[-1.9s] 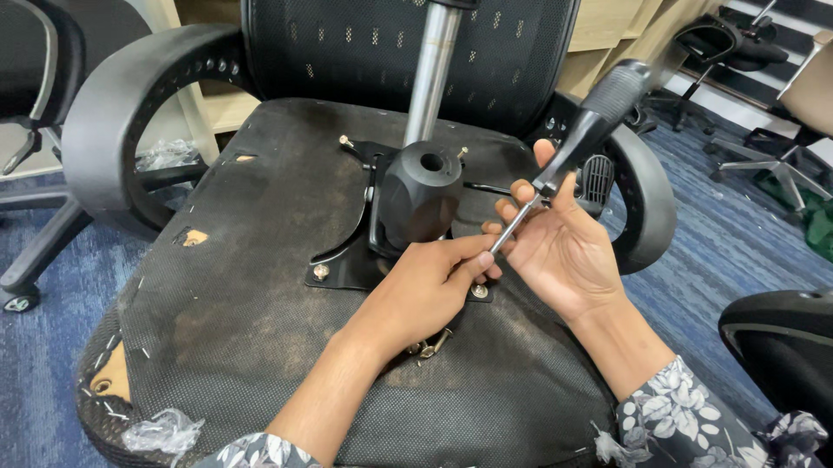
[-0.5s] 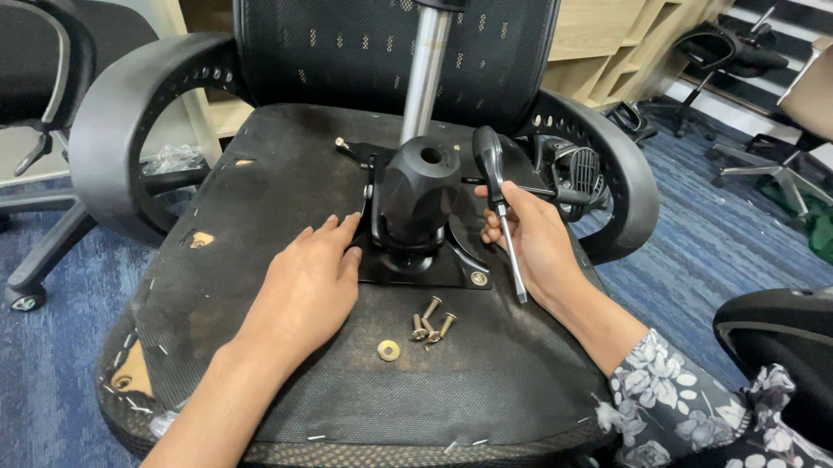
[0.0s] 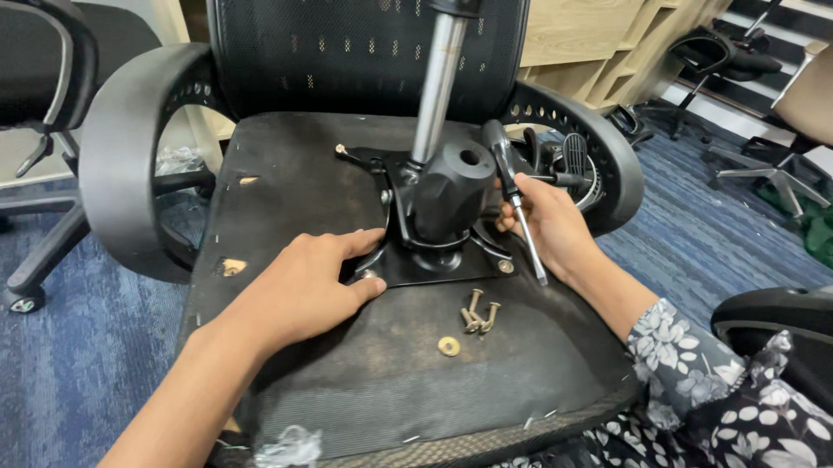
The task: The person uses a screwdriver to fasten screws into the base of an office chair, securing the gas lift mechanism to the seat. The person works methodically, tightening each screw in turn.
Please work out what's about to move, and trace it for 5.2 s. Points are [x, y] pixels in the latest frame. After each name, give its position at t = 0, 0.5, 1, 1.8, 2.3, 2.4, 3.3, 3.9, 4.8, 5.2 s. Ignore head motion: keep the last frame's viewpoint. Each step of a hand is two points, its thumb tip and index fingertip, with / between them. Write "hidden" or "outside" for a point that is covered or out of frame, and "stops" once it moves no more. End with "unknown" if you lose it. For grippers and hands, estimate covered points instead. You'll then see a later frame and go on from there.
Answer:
black-handled screwdriver: [512, 191] [515, 178] [549, 110] [441, 138] [434, 136] [432, 134] [405, 141] [425, 137] [412, 135] [412, 134]
black office chair seat with gas lift: [401, 257] [392, 254] [381, 245] [366, 236] stops
left hand: [379, 284]/[381, 229] [378, 281]/[378, 234] [391, 283]/[387, 240] [392, 235]/[407, 218] [399, 238]/[405, 225] [398, 239]/[404, 227] [395, 243]/[396, 240] [389, 261]/[394, 240] [377, 244]/[397, 223] [383, 247]/[397, 223]
right hand: [520, 178]/[497, 188] [525, 163]/[514, 180] [565, 89]/[529, 105] [426, 165]/[428, 132] [419, 161]/[425, 130] [417, 162]/[424, 130] [434, 99]/[389, 9] [455, 102]/[440, 47] [452, 67]/outside [451, 62]/outside

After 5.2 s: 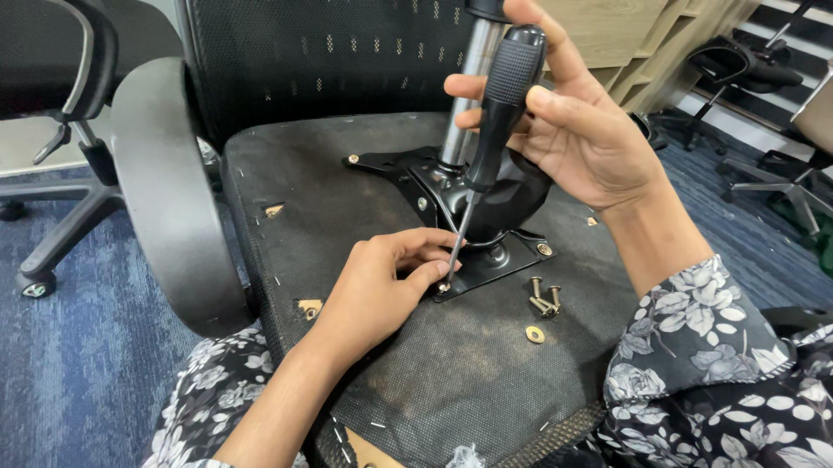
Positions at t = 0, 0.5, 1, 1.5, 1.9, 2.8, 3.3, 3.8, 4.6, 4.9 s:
black-handled screwdriver: [487, 159] [494, 161] [488, 160] [477, 162] [484, 159] [474, 163] [478, 169] [480, 165] [464, 160] [444, 154]
left hand: [448, 264]/[458, 240] [441, 266]/[455, 242] [448, 277]/[449, 245] [444, 270]/[452, 256] [445, 273]/[453, 253] [442, 268]/[458, 248] [437, 265]/[443, 243] [445, 263]/[454, 257] stops
right hand: [539, 97]/[524, 11] [525, 112]/[535, 37] [521, 115]/[511, 32] [536, 89]/[500, 23] [515, 101]/[526, 33] [535, 105]/[516, 36] [516, 121]/[509, 38] [537, 93]/[518, 29] [528, 90]/[497, 40] [533, 100]/[494, 41]

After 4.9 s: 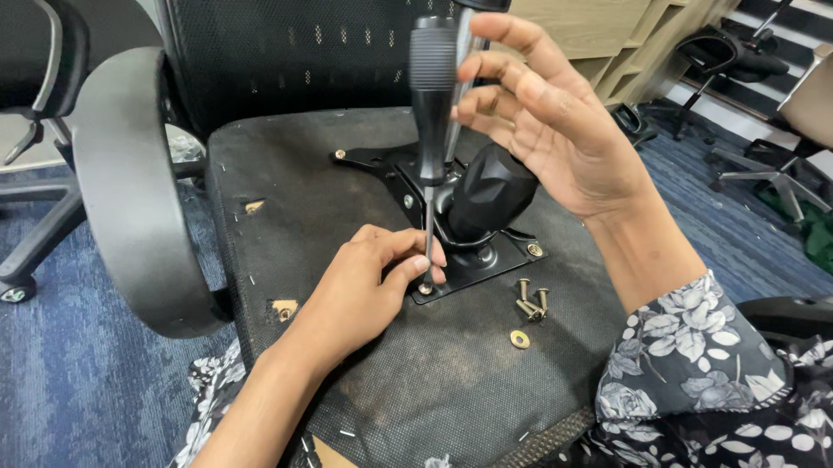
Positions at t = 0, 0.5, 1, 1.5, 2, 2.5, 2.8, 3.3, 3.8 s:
black-handled screwdriver: [432, 151] [488, 164] [481, 158] [480, 163] [475, 164] [485, 164] [478, 163] [480, 168] [471, 164]
left hand: [428, 260]/[440, 262] [443, 275]/[449, 250] [431, 268]/[428, 265] [440, 278]/[438, 261] [435, 268]/[441, 263] [442, 275]/[442, 268] stops
right hand: [528, 91]/[484, 26] [558, 83]/[531, 27] [602, 51]/[512, 75] [545, 86]/[533, 40] [549, 83]/[515, 28] [539, 104]/[541, 17] [545, 94]/[519, 11] [549, 90]/[514, 25] [529, 99]/[531, 20]

